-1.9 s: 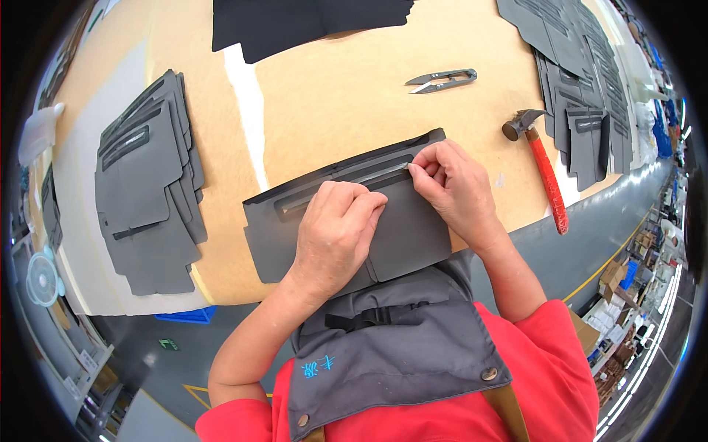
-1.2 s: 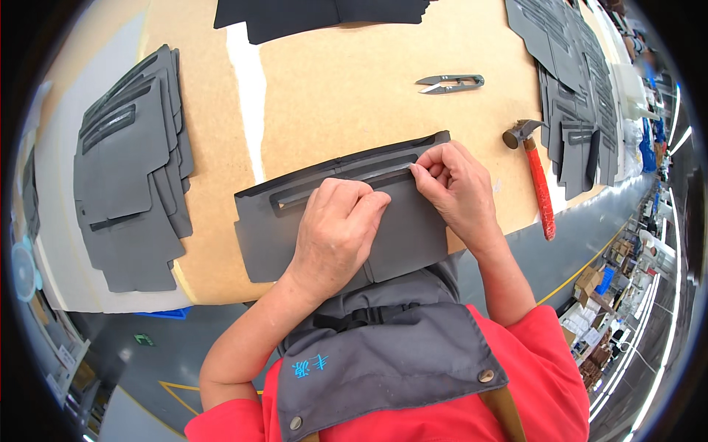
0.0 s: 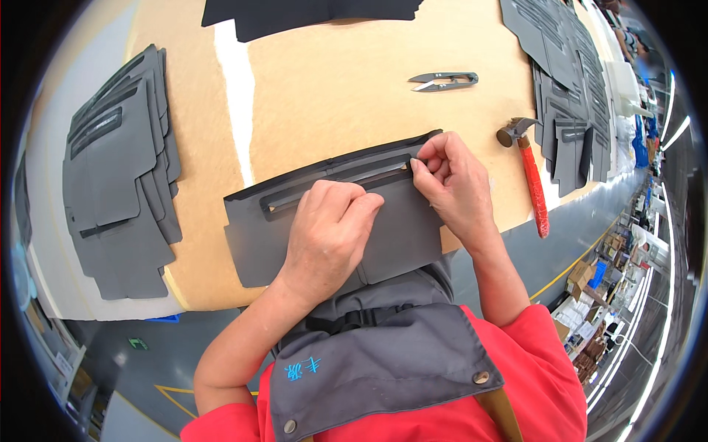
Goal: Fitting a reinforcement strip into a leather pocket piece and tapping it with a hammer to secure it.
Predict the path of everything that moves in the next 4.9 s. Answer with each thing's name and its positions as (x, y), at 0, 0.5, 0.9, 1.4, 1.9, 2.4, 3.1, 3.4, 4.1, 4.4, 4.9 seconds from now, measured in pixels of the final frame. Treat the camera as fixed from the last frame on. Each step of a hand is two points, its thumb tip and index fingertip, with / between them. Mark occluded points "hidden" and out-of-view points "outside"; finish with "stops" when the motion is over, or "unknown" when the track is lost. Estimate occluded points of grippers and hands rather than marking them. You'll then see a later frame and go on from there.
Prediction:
grey leather pocket piece with slot: (344, 215) (344, 214) (350, 222) (327, 217) (325, 216) (344, 219) (345, 223) (344, 226) stops
left hand: (370, 211)/(376, 200) (364, 209)/(371, 200) (255, 223)/(221, 194) (273, 214)/(262, 185) (271, 204)/(257, 172) (273, 181)/(266, 181) (275, 178)/(265, 174) (272, 174)/(264, 173) (280, 178)/(266, 176) (280, 176)/(265, 177) (264, 186)/(260, 173)
right hand: (415, 164)/(426, 158) (410, 160)/(422, 152) (358, 154)/(362, 132) (348, 152)/(349, 148) (318, 186)/(323, 170) (319, 186)/(317, 175) (332, 192)/(294, 177) (331, 199)/(298, 177) stops

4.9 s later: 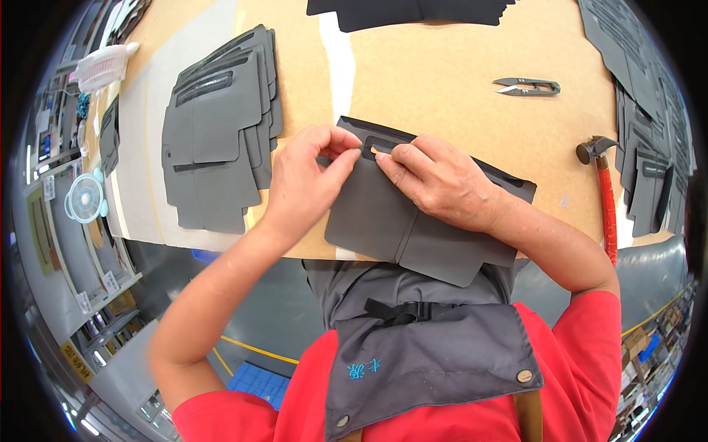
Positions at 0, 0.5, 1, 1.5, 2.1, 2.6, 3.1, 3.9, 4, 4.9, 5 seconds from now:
left hand: (355, 158)/(354, 146) (334, 177)/(368, 154) (336, 183)/(368, 156) (348, 189)/(375, 155) (356, 191)/(388, 162) (372, 200)/(388, 164) (371, 201)/(397, 169) (384, 212)/(405, 175) (386, 213)/(410, 179) (394, 225)/(415, 190) (394, 225)/(415, 190)
right hand: (413, 185)/(387, 157) (414, 184)/(387, 156) (413, 183)/(388, 157) (410, 173)/(399, 156) (437, 189)/(407, 163) (437, 185)/(436, 173) (447, 192)/(426, 175) (446, 193)/(442, 183) (453, 199)/(440, 184) (456, 212)/(440, 191) (456, 213)/(441, 191)

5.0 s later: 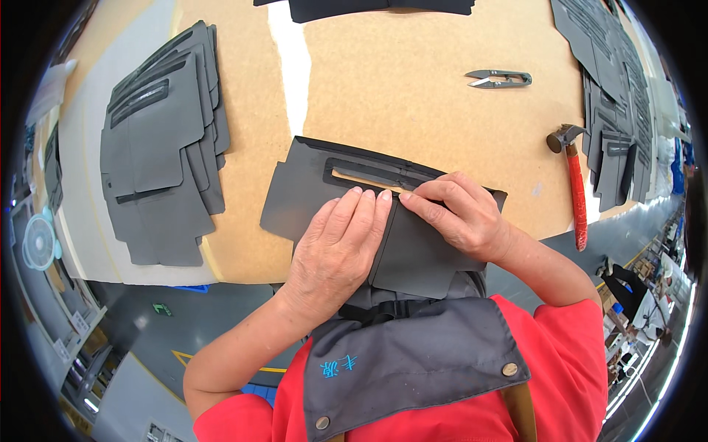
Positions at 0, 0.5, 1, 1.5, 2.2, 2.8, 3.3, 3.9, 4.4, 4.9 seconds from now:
grey leather pocket piece with slot: (387, 225) (387, 228) (387, 229) (385, 231) (381, 232) (382, 229) (380, 226) (373, 228) (370, 228) (366, 226)
left hand: (364, 233)/(384, 194) (366, 235)/(391, 196) (363, 235)/(391, 196) (361, 236)/(397, 198) (361, 235)/(393, 201) (356, 237)/(390, 196) (358, 235)/(392, 193) (385, 241)/(412, 205) (401, 246)/(428, 213) (408, 253)/(435, 219)
right hand: (429, 213)/(412, 194) (427, 215)/(412, 195) (433, 216)/(417, 195) (432, 219)/(415, 195) (433, 213)/(423, 199) (435, 214)/(425, 200) (440, 220)/(425, 203) (448, 219)/(433, 208) (460, 225)/(448, 212) (463, 228)/(449, 219)

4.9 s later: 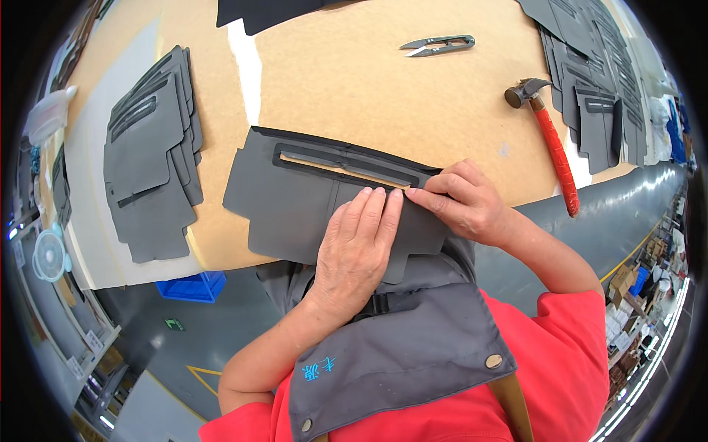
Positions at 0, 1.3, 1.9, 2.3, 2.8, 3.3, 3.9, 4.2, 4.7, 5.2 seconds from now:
grey leather pocket piece with slot: (331, 207) (307, 159) (341, 117) (347, 124) (349, 122) (354, 125) stops
left hand: (377, 231)/(397, 193) (289, 168)/(304, 139) (260, 179)/(253, 168) (279, 183)/(268, 181) (279, 181)/(271, 179) (284, 171)/(274, 177) (278, 179)/(268, 180) (276, 179)/(267, 179) (277, 199)/(282, 177) (279, 207)/(287, 181)
right hand: (434, 202)/(413, 191) (383, 150)/(357, 139) (351, 157)/(349, 145) (320, 183)/(320, 174) (335, 184)/(306, 174) (330, 188)/(303, 174) (327, 189)/(296, 174) (327, 189)/(296, 175) (327, 188)/(299, 172) (330, 189)/(302, 174)

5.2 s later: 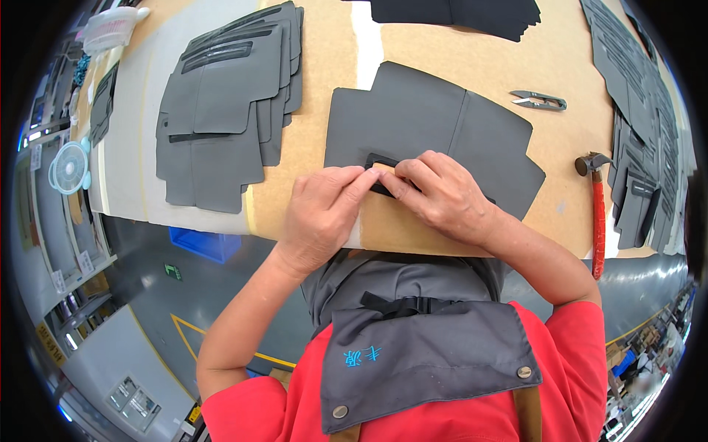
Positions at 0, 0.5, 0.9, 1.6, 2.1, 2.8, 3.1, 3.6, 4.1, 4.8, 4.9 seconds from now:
grey leather pocket piece with slot: (448, 145) (450, 148) (447, 151) (447, 152) (445, 155) (443, 157) stops
left hand: (350, 194)/(371, 173) (355, 201)/(380, 174) (361, 206)/(386, 180) (370, 213)/(391, 182) (369, 218)/(405, 190) (392, 234)/(415, 200) (391, 233)/(419, 200) (389, 239)/(423, 208) (388, 238)/(424, 206) (395, 237)/(436, 207) (404, 239)/(439, 209)
right hand: (407, 193)/(389, 171) (427, 199)/(408, 183) (434, 200)/(418, 183) (437, 201)/(435, 196) (448, 213)/(432, 199) (454, 217)/(442, 203) (457, 227)/(440, 205) (457, 228)/(443, 206) (462, 229)/(445, 211) (474, 228)/(456, 210) (473, 229)/(454, 213)

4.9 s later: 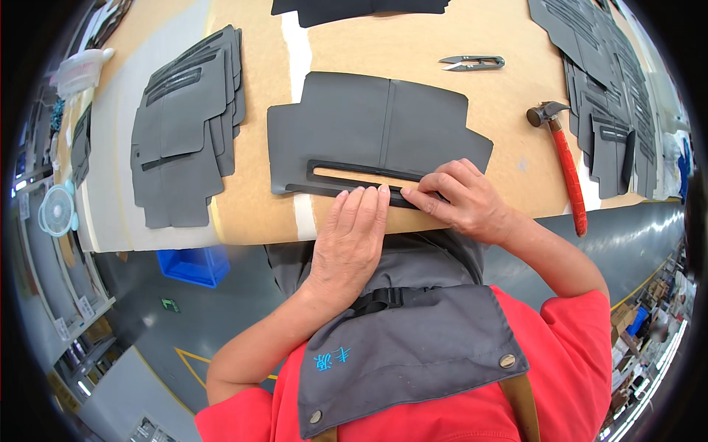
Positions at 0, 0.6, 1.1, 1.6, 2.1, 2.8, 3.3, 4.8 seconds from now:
red-handled hammer: (565, 160) (565, 160) (565, 160) (565, 160) (565, 160) (565, 159) (515, 220) (551, 158)
left hand: (366, 227)/(393, 190) (388, 231)/(410, 196) unknown
right hand: (434, 204)/(408, 191) (448, 203)/(427, 190) (459, 209)/(438, 195) (462, 211)/(441, 193) (461, 218)/(440, 195) (555, 147)/(567, 135) (487, 213)/(479, 174) (532, 147)/(539, 121)

